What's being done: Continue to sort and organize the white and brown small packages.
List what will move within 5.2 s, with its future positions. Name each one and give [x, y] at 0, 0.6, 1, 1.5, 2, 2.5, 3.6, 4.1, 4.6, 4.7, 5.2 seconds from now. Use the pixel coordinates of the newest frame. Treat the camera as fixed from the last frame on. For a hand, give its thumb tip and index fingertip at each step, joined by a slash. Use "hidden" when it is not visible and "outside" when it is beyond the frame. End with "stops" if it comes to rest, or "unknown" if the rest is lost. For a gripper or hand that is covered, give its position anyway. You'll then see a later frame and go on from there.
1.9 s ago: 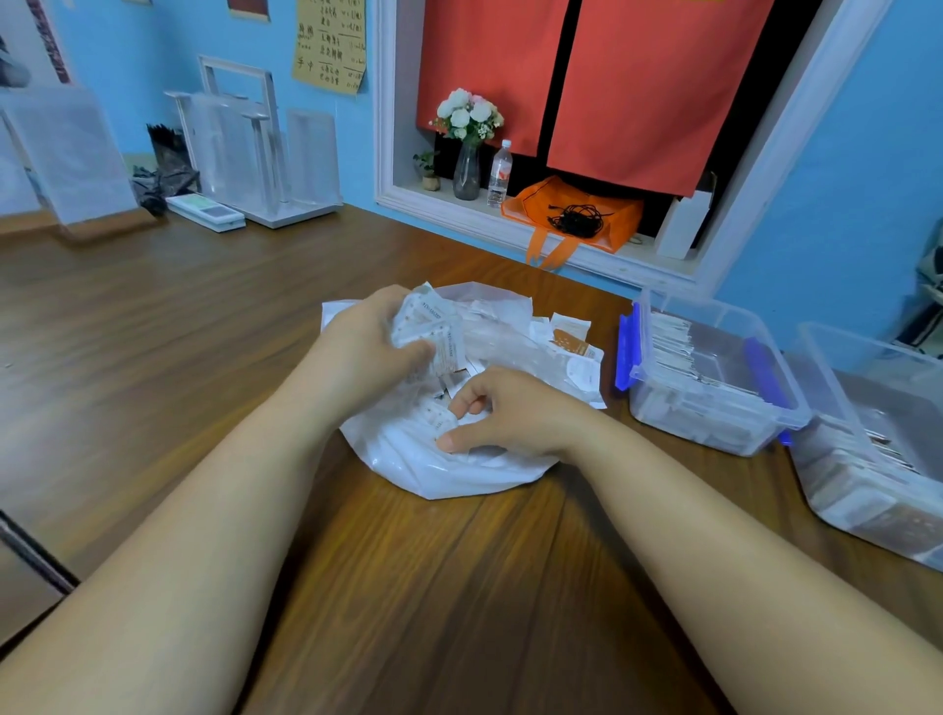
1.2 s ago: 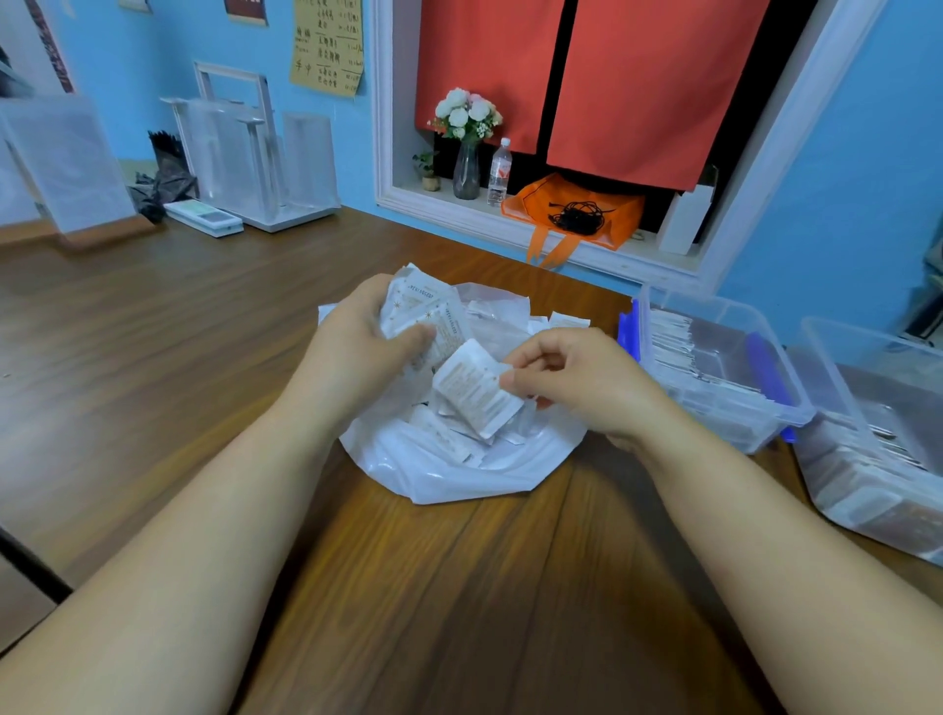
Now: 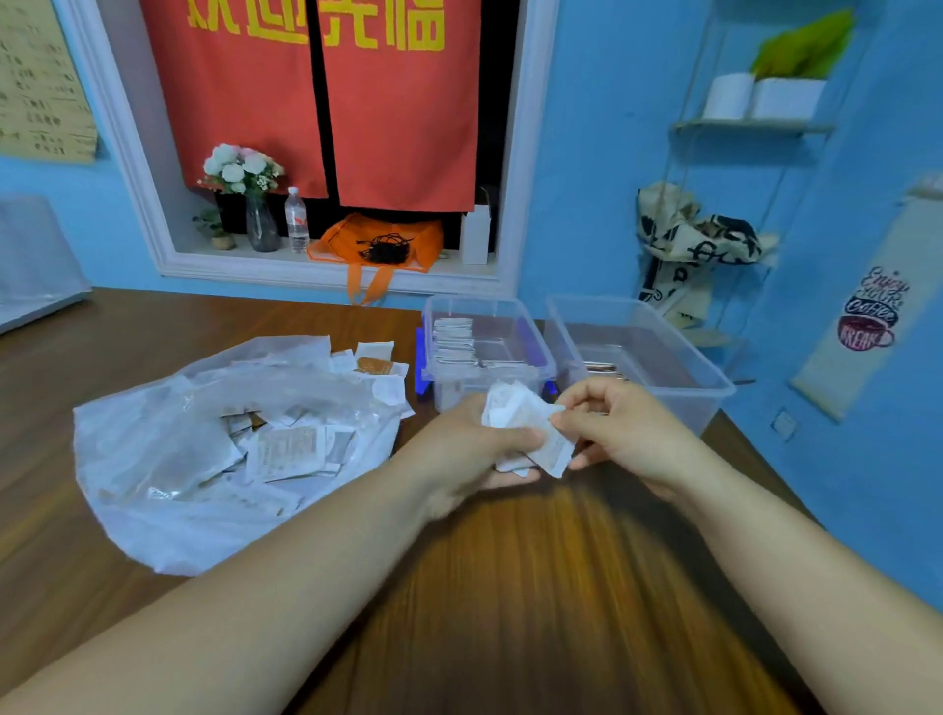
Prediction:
stack of white and brown sachets: [526, 427] [531, 463] [532, 466] [538, 465] [537, 472] [532, 471] [640, 323] [586, 346] [583, 354] [584, 354] [592, 358]
left hand: [547, 431]/[548, 406] [539, 470]/[537, 430] [541, 479]/[541, 429] [541, 479]/[535, 428] [543, 477]/[533, 436] [548, 491]/[528, 419] [617, 382]/[588, 344] [616, 384]/[593, 350] [611, 384]/[594, 349] stops
right hand: [548, 415]/[552, 414] [532, 413]/[524, 411] [535, 418]/[528, 433] [575, 419]/[571, 409] [561, 414]/[532, 419] [524, 479]/[513, 424] [637, 339]/[629, 315] [588, 361]/[575, 343] [580, 361]/[567, 350] [576, 358]/[568, 354] [574, 349]/[559, 349]

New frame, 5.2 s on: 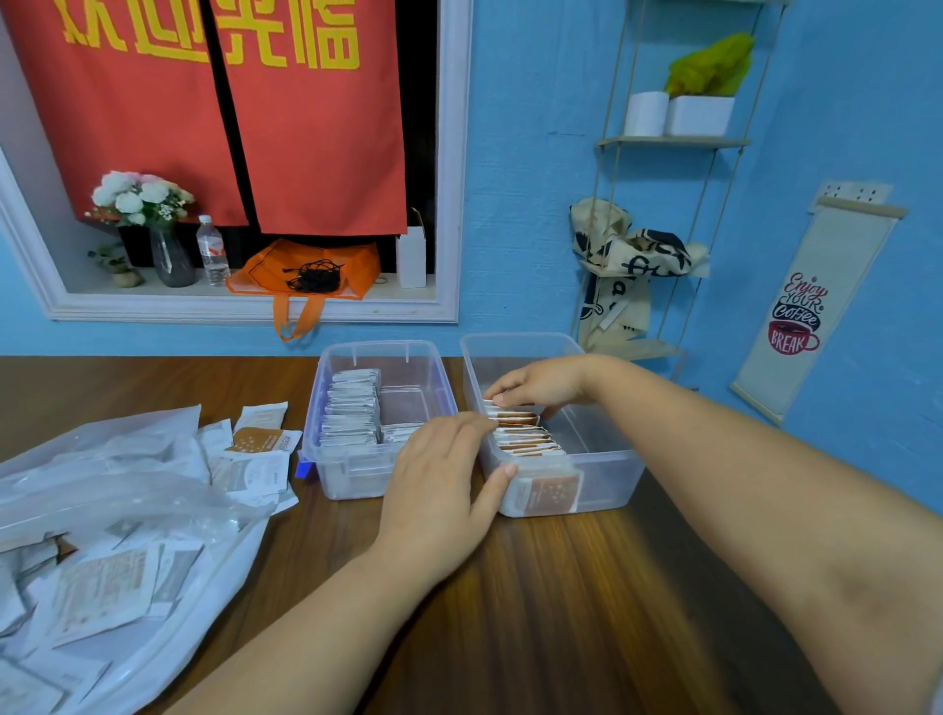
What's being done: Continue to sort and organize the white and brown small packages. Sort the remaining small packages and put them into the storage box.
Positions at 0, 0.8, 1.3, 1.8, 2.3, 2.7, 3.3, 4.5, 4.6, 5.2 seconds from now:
translucent white plastic bag of sachets: [112, 548] [152, 529] [208, 592] [225, 594] [209, 580] [170, 533] [186, 538] [132, 512] [113, 491] [104, 514]
left hand: [515, 453]/[503, 402] [5, 583]/outside outside outside outside outside outside outside outside outside
right hand: [491, 399]/[478, 397] [167, 538]/[156, 458] [214, 651]/[207, 659] [134, 489]/[183, 456] [152, 431]/[164, 441] [160, 348]/[158, 368] [150, 344]/[144, 358] [190, 379]/[191, 414] [184, 359]/[188, 397] [161, 407]/[200, 434]

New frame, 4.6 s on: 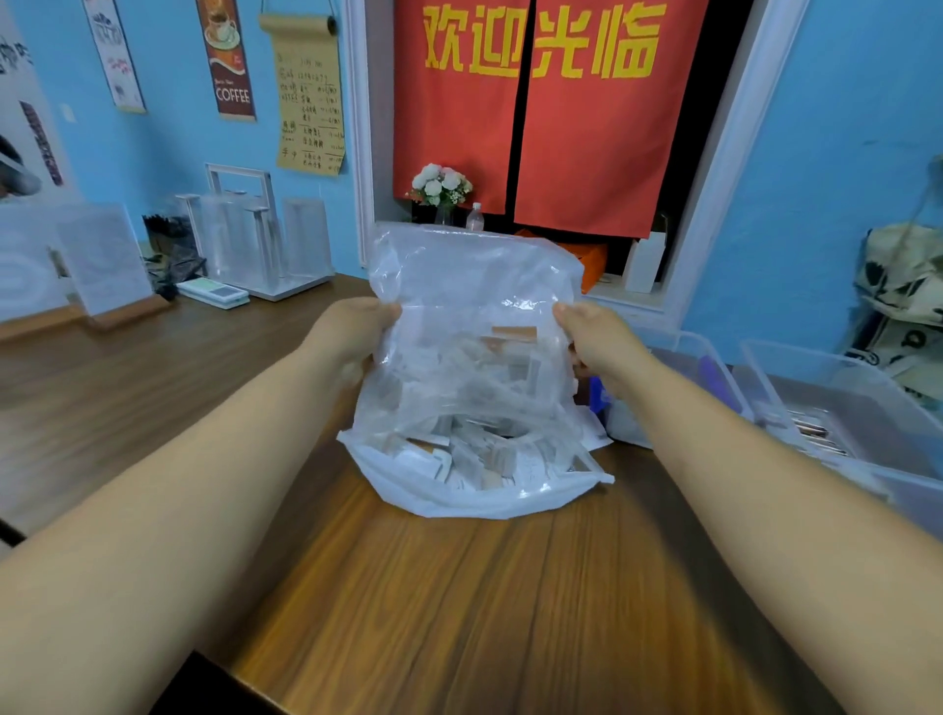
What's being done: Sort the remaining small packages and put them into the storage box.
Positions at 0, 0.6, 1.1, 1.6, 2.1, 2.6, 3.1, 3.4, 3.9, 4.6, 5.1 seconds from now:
translucent white plastic bag of sachets: [471, 380] [474, 391] [464, 399] [469, 406] stops
stack of white and grey sachets: hidden hidden hidden hidden hidden [505, 410] [485, 404] [410, 371] [402, 371] [403, 380] [405, 385]
left hand: [398, 307]/[393, 324] [411, 312]/[419, 326] [391, 355]/[398, 363] [473, 404]/[473, 402] [442, 447]/[446, 417] [436, 402]/[438, 408] [492, 402]/[482, 389] [410, 369]/[402, 355] [401, 372]/[390, 356] stops
right hand: [558, 300]/[553, 327] [534, 330]/[558, 354] [510, 347]/[509, 341] [503, 432]/[502, 434] [472, 447]/[493, 457] [513, 415]/[511, 412] [494, 410]/[504, 409] [473, 432]/[468, 418] [482, 393]/[486, 391] [422, 438]/[449, 450] [437, 433]/[445, 451]

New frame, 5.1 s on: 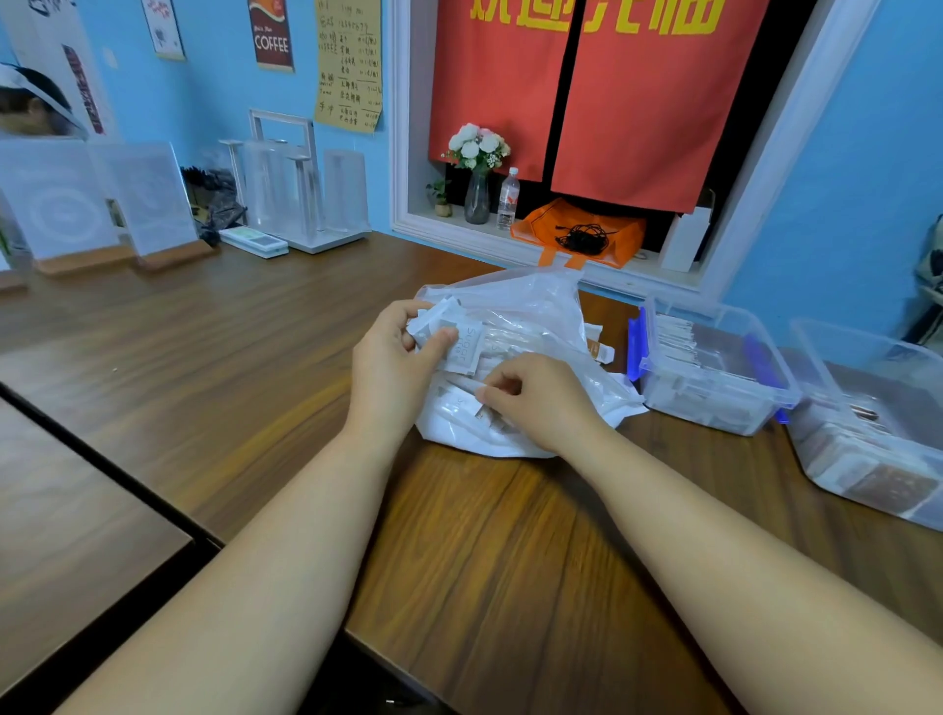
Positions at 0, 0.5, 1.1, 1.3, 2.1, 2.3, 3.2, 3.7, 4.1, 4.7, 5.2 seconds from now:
stack of white and grey sachets: [448, 335] [452, 332] [532, 337] [620, 353] [751, 496] [751, 480] [755, 490] [752, 493] [766, 467] [779, 324] [723, 356]
left hand: [448, 324]/[439, 309] [453, 323]/[444, 311] [529, 325]/[525, 317] [622, 342]/[617, 333] [756, 516]/[765, 450] [749, 500]/[748, 448] [745, 485]/[732, 428] [754, 500]/[738, 463] [762, 467]/[745, 438] [739, 337]/[722, 296] [721, 388]/[679, 320]
right hand: [475, 386]/[482, 403] [520, 342]/[524, 359] [575, 309]/[564, 324] [663, 327]/[650, 347] [740, 510]/[751, 477] [742, 509]/[756, 466] [752, 497]/[743, 445] [754, 494]/[737, 444] [757, 469]/[744, 447] [764, 331]/[756, 302] [721, 359]/[704, 338]

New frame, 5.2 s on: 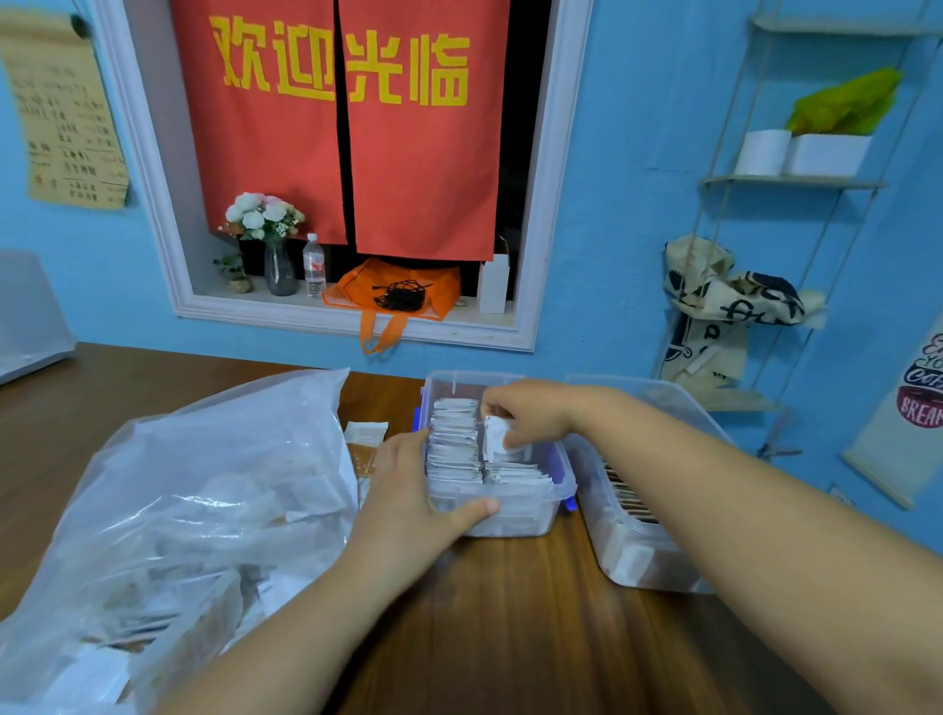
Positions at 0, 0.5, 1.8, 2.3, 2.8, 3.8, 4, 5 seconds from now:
stack of white and brown sachets: hidden hidden hidden hidden [263, 563] [277, 541] [260, 544] [169, 584]
left hand: [496, 497]/[443, 419] [495, 498]/[441, 413] [233, 654]/[211, 579] [148, 601]/[131, 612] [108, 621]/[139, 577] [131, 572]/[113, 589] [99, 531]/[75, 561] [162, 570]/[155, 544]
right hand: [506, 441]/[487, 419] [494, 446]/[483, 440] [276, 627]/[246, 588] [242, 643]/[246, 554] [282, 573]/[276, 560] [296, 538]/[285, 539] [282, 538]/[271, 539] [234, 687]/[221, 588]

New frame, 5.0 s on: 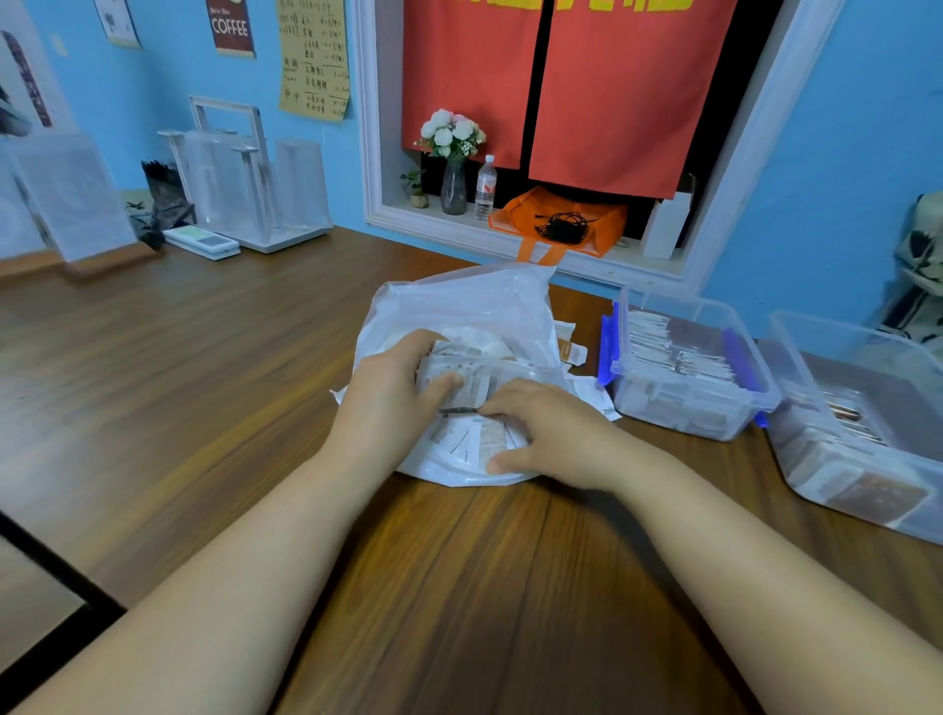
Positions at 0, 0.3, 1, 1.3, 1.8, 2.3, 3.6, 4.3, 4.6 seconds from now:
stack of white and brown sachets: [457, 376] [441, 358] [683, 404] [767, 509] [735, 505] [749, 520] [925, 370] [800, 375] [807, 384]
left hand: [456, 365]/[450, 348] [441, 347]/[430, 322] [703, 407]/[685, 374] [760, 509]/[783, 470] [740, 505]/[744, 460] [744, 526]/[760, 468] [874, 421]/[846, 373] [900, 434]/[847, 382] [889, 435]/[847, 383]
right hand: [482, 461]/[469, 399] [491, 424]/[490, 399] [684, 419]/[704, 383] [798, 477]/[788, 472] [803, 484]/[793, 484] [740, 525]/[728, 452] [912, 391]/[912, 358] [801, 374]/[784, 366] [801, 363]/[792, 370]

